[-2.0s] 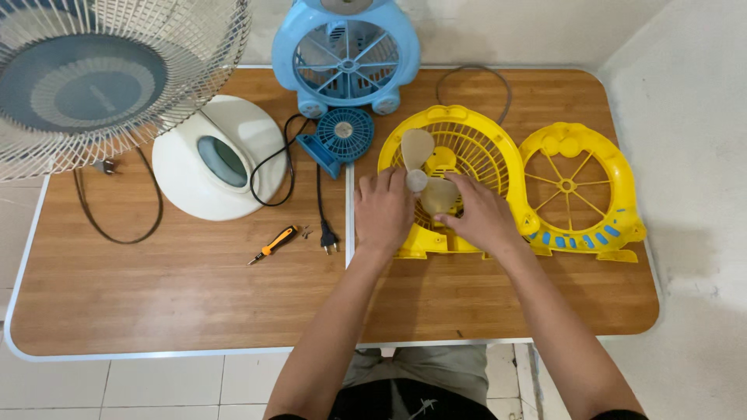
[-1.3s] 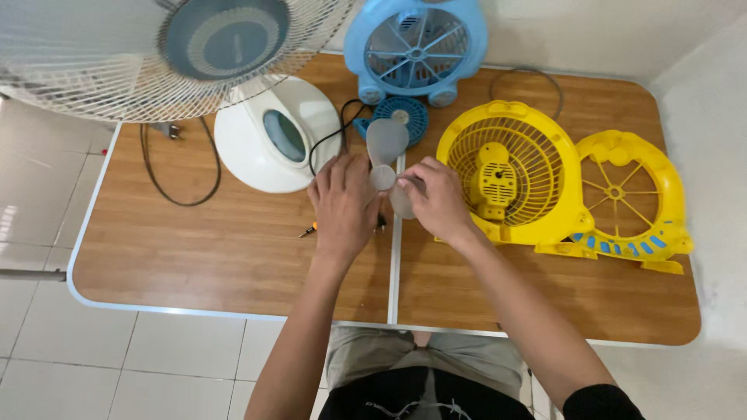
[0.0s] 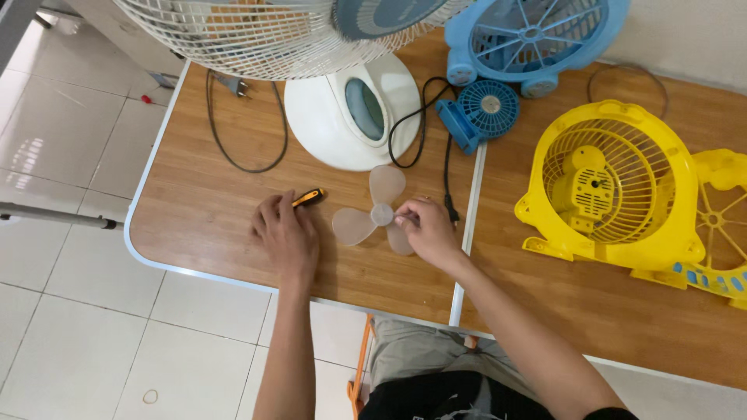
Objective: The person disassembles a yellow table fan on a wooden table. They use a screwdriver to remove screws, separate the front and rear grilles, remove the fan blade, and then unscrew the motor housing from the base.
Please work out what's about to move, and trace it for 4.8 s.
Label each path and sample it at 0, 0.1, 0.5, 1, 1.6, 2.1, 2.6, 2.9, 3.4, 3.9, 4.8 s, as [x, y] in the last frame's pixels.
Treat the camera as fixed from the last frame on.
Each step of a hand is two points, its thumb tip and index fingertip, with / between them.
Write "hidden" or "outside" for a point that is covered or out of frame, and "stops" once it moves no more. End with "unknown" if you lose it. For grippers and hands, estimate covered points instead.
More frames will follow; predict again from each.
translucent three-blade fan propeller: [382, 215] [375, 213] [374, 211] [359, 209] stops
orange and black screwdriver: [303, 199] [303, 199] [303, 199] [303, 199] [303, 199] [303, 204] [294, 208] [356, 193] [568, 207] [598, 240] [608, 203]
yellow fan rear grille with motor housing: [609, 187] [609, 187] [609, 187] [609, 187] [609, 187] [609, 187] [609, 187] [609, 187] [609, 187] [604, 196] [575, 228]
left hand: [301, 210]/[292, 193] [323, 214]/[318, 193] [373, 223]/[371, 205] [413, 219]/[410, 205] [416, 211]/[418, 196] [310, 214]/[304, 186] [295, 221]/[292, 198] [351, 207]/[353, 179] [542, 218]/[551, 201] [562, 237]/[572, 228] [591, 208]/[592, 186]
right hand: [398, 219]/[398, 217] [392, 220]/[393, 218] [382, 222]/[384, 220] [445, 207]/[440, 195] [429, 206]/[419, 188] [373, 205]/[371, 185] [375, 206]/[374, 185] [405, 204]/[404, 178] [633, 232]/[635, 216] [601, 256]/[597, 256] [584, 241]/[584, 207]

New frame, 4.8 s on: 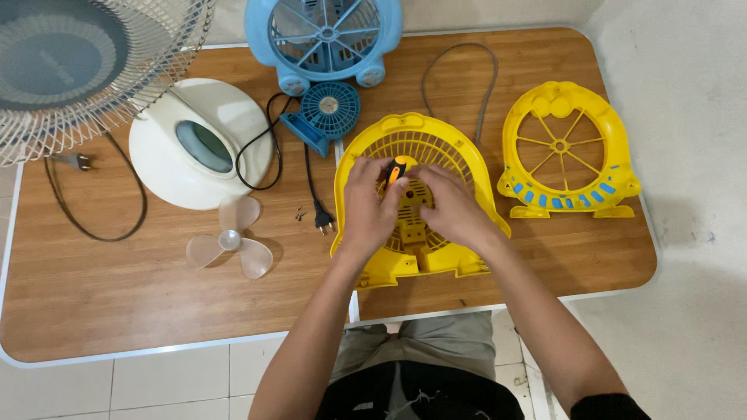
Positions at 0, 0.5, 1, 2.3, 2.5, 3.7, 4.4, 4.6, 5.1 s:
right hand: [422, 208]/[412, 177] [416, 204]/[406, 180] [427, 198]/[413, 175] [409, 193]/[402, 182] stops

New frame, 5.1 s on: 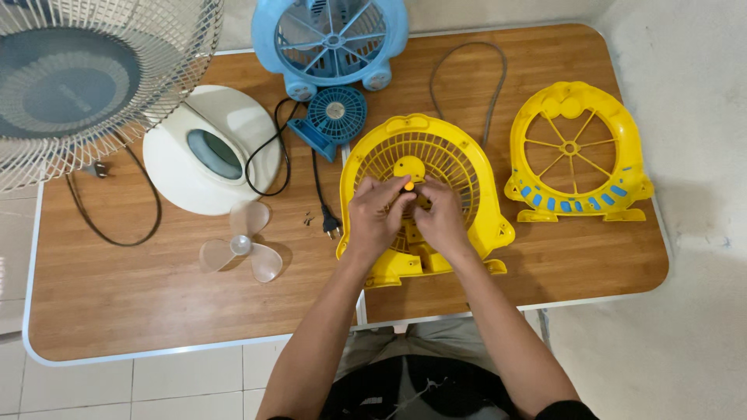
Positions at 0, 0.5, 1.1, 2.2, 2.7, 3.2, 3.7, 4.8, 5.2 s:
left hand: [413, 198]/[406, 178] [409, 193]/[415, 168] [425, 196]/[409, 178] [414, 198]/[420, 176] [420, 201]/[402, 192] [406, 198]/[421, 184] [420, 189]/[399, 182] [416, 200]/[426, 176] [416, 200]/[413, 181]

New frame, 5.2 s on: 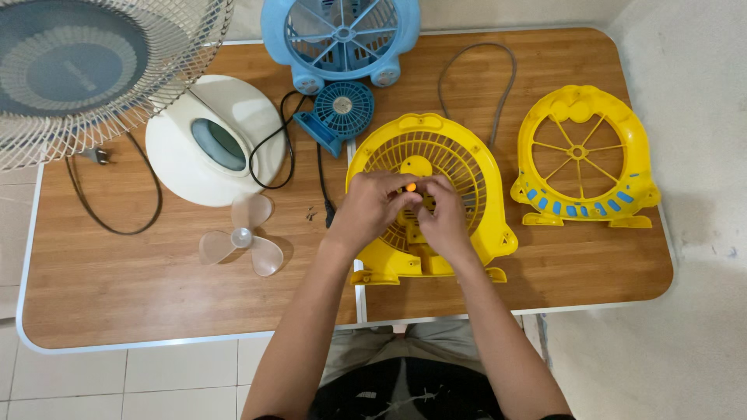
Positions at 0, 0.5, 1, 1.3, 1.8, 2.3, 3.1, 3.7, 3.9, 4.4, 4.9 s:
left hand: [419, 199]/[417, 179] [431, 195]/[401, 186] [415, 189]/[422, 167] [421, 195]/[415, 173] [411, 195]/[418, 172] [424, 200]/[401, 187] [422, 199]/[397, 187] [409, 197]/[411, 169] [417, 200]/[407, 180] [410, 198]/[416, 173] [414, 198]/[412, 169]

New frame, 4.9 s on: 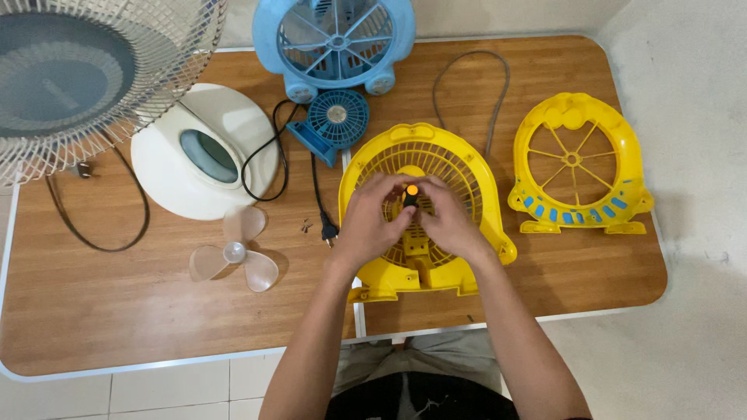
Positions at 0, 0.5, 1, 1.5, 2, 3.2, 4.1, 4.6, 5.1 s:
orange and black screwdriver: [411, 195] [431, 187] [436, 196] stops
left hand: [412, 210]/[410, 180] [430, 198]/[424, 179] [434, 208]/[435, 188] [436, 206]/[444, 181] [440, 209]/[441, 188] [436, 204]/[447, 186] [440, 203]/[446, 186] [440, 203]/[442, 179] [444, 207]/[442, 188]
right hand: [416, 210]/[406, 186] [439, 205]/[423, 185] [440, 210]/[434, 194] [442, 209]/[442, 194] [437, 212]/[445, 202] [440, 208]/[442, 203] [439, 206]/[441, 197] stops

